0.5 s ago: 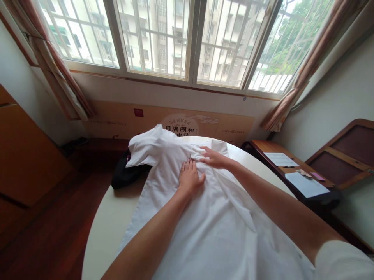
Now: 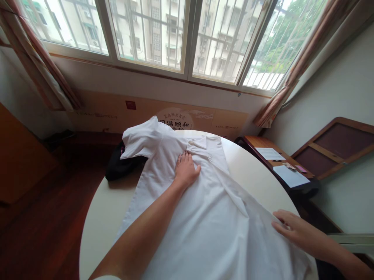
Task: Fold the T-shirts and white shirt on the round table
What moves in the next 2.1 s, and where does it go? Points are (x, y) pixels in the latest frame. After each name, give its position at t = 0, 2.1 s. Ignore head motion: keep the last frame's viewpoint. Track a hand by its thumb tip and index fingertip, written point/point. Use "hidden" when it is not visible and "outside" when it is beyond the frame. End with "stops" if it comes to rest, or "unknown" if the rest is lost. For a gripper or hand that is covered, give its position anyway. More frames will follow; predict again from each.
left hand: (199, 165)/(190, 154) (228, 182)/(224, 183)
right hand: (269, 220)/(283, 229) outside/(269, 269)

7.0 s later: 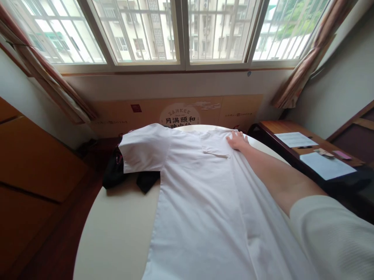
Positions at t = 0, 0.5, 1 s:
white short-sleeved shirt: (207, 198) (212, 204) (205, 207)
right hand: (228, 136)/(234, 132) (213, 145)/(219, 139) (230, 165)/(232, 153)

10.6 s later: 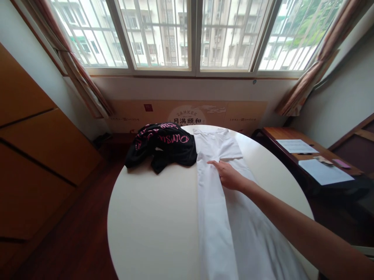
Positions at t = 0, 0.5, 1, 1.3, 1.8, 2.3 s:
white short-sleeved shirt: (228, 198) (228, 194) (225, 189) (228, 187) (224, 183) (224, 181)
right hand: (219, 173)/(208, 163) (222, 153)/(221, 144) (226, 155)/(223, 146) (231, 154)/(233, 143) stops

